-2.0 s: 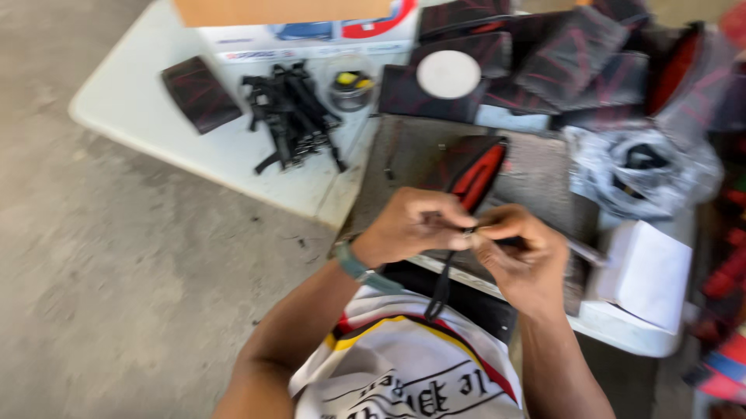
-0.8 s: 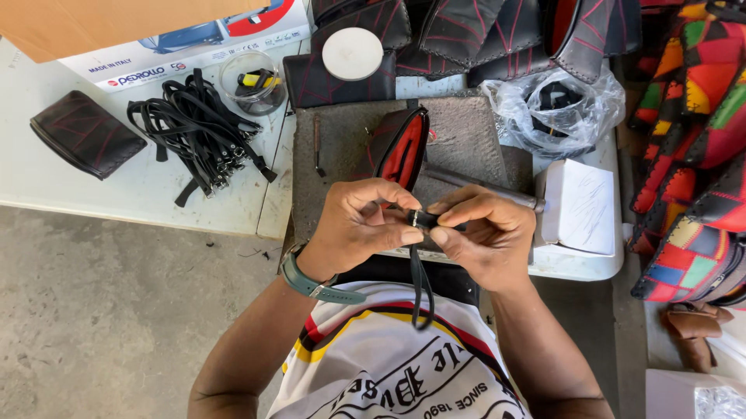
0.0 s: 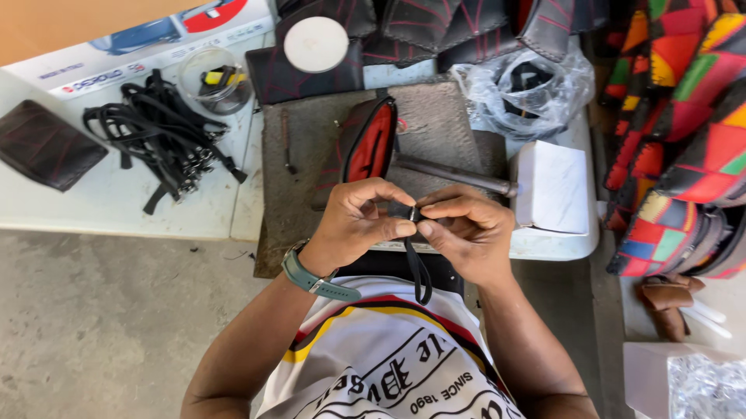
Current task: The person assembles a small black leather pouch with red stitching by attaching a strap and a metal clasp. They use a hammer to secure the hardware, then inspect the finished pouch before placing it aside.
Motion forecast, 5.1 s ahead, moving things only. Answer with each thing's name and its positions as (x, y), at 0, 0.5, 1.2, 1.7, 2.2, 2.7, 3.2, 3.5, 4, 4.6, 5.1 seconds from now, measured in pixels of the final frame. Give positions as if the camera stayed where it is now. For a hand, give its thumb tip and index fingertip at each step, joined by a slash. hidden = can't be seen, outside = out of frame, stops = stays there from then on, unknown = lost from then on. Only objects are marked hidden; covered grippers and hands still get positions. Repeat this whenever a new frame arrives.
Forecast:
black wrist strap with metal clasp: (417, 256) (443, 200) (441, 194) (425, 185) stops
black leather pouch with red stitching: (364, 142) (364, 142) (354, 147) (316, 137) (304, 139) (282, 136) stops
small clear bag of silver rivets: hidden hidden hidden hidden hidden hidden (449, 83) (459, 84) (490, 84) (491, 79) (450, 107)
left hand: (406, 227)/(408, 207) (377, 197)/(369, 169) (330, 155)/(322, 138) (300, 124)/(289, 100) (327, 111)/(290, 75) (403, 80)/(390, 74) (415, 69)/(395, 74) (439, 63)/(418, 67) (479, 68)/(460, 62) (484, 63)/(471, 56) (426, 106)/(412, 97)
right hand: (423, 226)/(428, 213) (471, 166)/(475, 154) (446, 148)/(453, 130) (535, 86)/(536, 77) (479, 76)/(481, 75) (462, 67)/(453, 55) (480, 92)/(483, 89) (477, 103)/(497, 91) (508, 99)/(522, 74) (514, 88)/(511, 88) (511, 185)/(544, 107)

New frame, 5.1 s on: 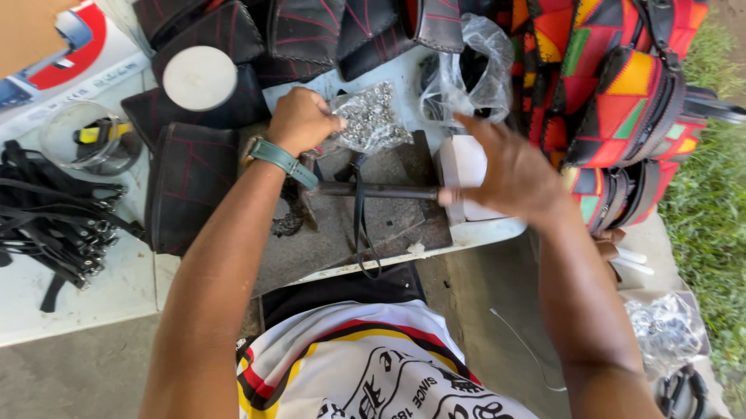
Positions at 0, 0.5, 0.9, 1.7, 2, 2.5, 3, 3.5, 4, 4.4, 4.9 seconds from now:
small clear bag of silver rivets: (369, 119) (361, 120) (361, 120) (361, 120) (361, 120) (379, 121) (384, 119) (372, 120) (375, 120) (394, 97) (451, 105)
small white cardboard box of rivets: (466, 175) (484, 181) (483, 175) (482, 185) (505, 176) (485, 183) stops
clear plastic bag of black pieces: (469, 72) (469, 72) (469, 72) (469, 72) (469, 72) (469, 72) (444, 81) (431, 78) stops
left hand: (344, 125)/(327, 117) (466, 154)/(445, 140) (461, 135)/(458, 138) (469, 143)/(468, 146) (484, 138)/(485, 139) (374, 107)/(346, 62) (374, 136)/(358, 91) (354, 127)/(355, 104) (353, 118)/(355, 102) (369, 97)/(365, 85) (432, 109)/(433, 88)
right hand: (444, 199)/(457, 115) (543, 203)/(557, 163) (582, 185)/(582, 162) (500, 223)/(472, 235) (521, 233)/(493, 249) (460, 153)/(467, 148) (446, 93)/(449, 69) (390, 132)/(408, 123) (402, 127)/(403, 118) (424, 92)/(431, 91) (484, 101)/(486, 98)

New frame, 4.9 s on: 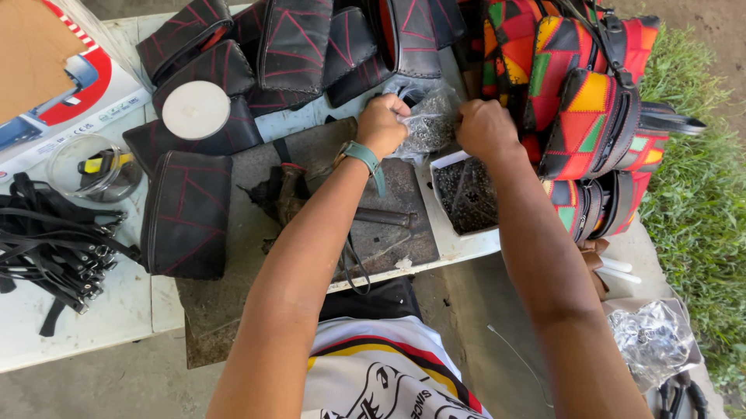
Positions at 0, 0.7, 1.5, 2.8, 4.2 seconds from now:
black leather pouch with red stitching: (186, 215) (186, 215) (186, 213) (182, 221) (212, 253)
small clear bag of silver rivets: (429, 123) (413, 130) (406, 139) stops
left hand: (411, 128)/(411, 109) (171, 222)/(106, 204) (184, 258)/(150, 254) (189, 213)/(156, 188) (256, 292)/(242, 272)
right hand: (461, 119)/(464, 116) (431, 128)/(439, 119) (440, 117)/(444, 116) (220, 213)/(228, 180) (391, 124)/(392, 117)

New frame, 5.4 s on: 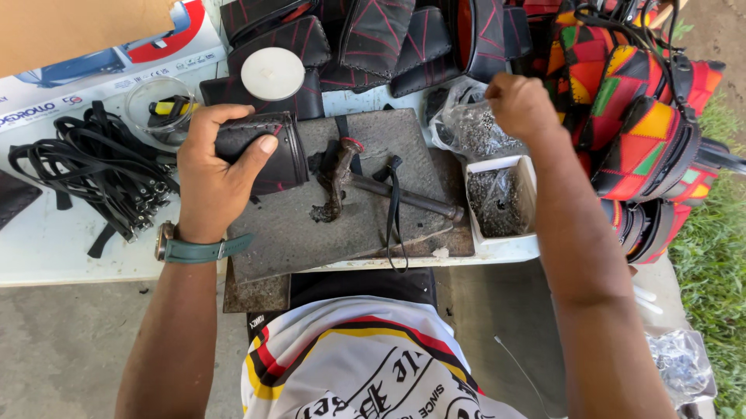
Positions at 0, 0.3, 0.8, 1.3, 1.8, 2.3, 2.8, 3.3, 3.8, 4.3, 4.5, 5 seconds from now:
black wrist strap with metal clasp: (394, 209) (394, 209) (394, 209) (394, 209) (394, 209) (394, 209) (394, 209) (394, 209) (394, 209) (394, 209) (394, 209) (419, 218)
black leather pouch with red stitching: (266, 151) (265, 154) (262, 150) (261, 151) (265, 167) (255, 187) (263, 190) (257, 180) (233, 200) (234, 180) (234, 178) (224, 181)
left hand: (273, 138)/(245, 113) (272, 140)/(244, 115) (268, 135)/(240, 109) (268, 134)/(241, 112) (265, 146)/(237, 128) (253, 175)/(228, 151) (263, 177)/(238, 160) (290, 225)/(267, 204) (261, 222)/(260, 208) (314, 237)/(286, 241) (296, 229)/(283, 239) (214, 161)/(203, 175)
right hand: (485, 99)/(485, 95) (484, 131)/(483, 123) (494, 121)/(491, 117) (494, 119)/(492, 115) (352, 152)/(368, 136) (287, 165)/(304, 152) (305, 173)/(309, 146) (301, 181)/(302, 152) (296, 234)/(289, 209) (374, 199)/(369, 172) (409, 158)/(409, 141) (384, 174)/(395, 146)

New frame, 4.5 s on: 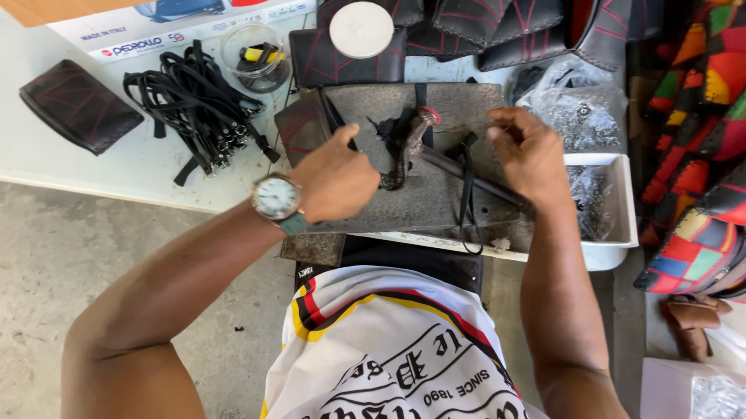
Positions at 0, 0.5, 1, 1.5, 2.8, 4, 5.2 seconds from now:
black wrist strap with metal clasp: (467, 192) (491, 199) (477, 193) (478, 222) (382, 229) (389, 244) (400, 223)
black leather pouch with red stitching: (310, 130) (307, 129) (333, 148) (346, 155) (351, 141) (360, 149) (364, 133)
left hand: (359, 190)/(346, 197) (302, 107)/(288, 120) (316, 163)/(319, 172) (339, 176)/(335, 193) (361, 159)/(359, 174) (386, 193)/(374, 198) (370, 158)/(369, 166)
right hand: (486, 136)/(490, 118) (454, 150)/(471, 122) (490, 122)/(486, 124) (483, 136)/(477, 137) (394, 167)/(404, 146) (421, 251)/(410, 203) (400, 227)/(400, 186)

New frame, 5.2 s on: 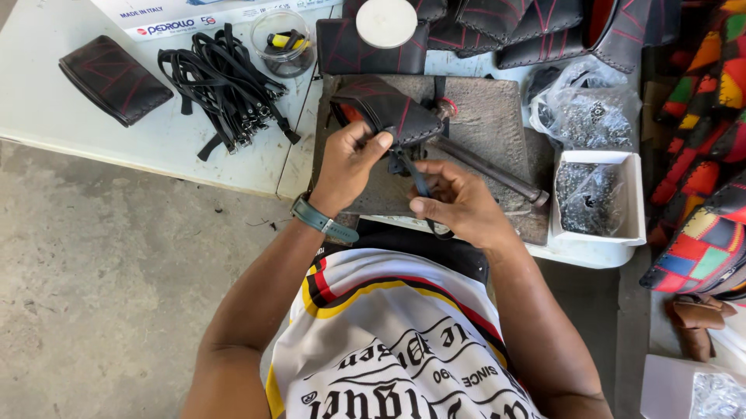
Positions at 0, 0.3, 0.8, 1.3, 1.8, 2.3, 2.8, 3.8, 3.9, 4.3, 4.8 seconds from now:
black wrist strap with metal clasp: (418, 183) (432, 183) (410, 180) (405, 198) (414, 197) (421, 204) (419, 195) (393, 188) (402, 183) (389, 190) (407, 187)
black leather pouch with red stitching: (385, 113) (384, 118) (385, 120) (387, 124) (391, 119) (395, 120) (397, 123) (383, 118) (387, 119) (387, 104) (385, 111)
left hand: (389, 136)/(387, 145) (394, 152)/(385, 164) (391, 161)/(392, 165) (386, 173)/(376, 172) (394, 158)/(394, 166) (402, 158)/(403, 161) (400, 160)/(402, 167) (375, 140)/(371, 144) (381, 139)/(373, 148) (378, 140)/(375, 139) (392, 147)/(391, 143)
right hand: (413, 204)/(415, 167) (406, 190)/(419, 155) (399, 180)/(403, 158) (395, 201)/(399, 181) (403, 175)/(416, 156) (412, 179)/(422, 170) (411, 177)/(421, 170) (594, 202)/(596, 202) (594, 200)/(601, 200) (590, 188)/(598, 188) (414, 151)/(416, 141)

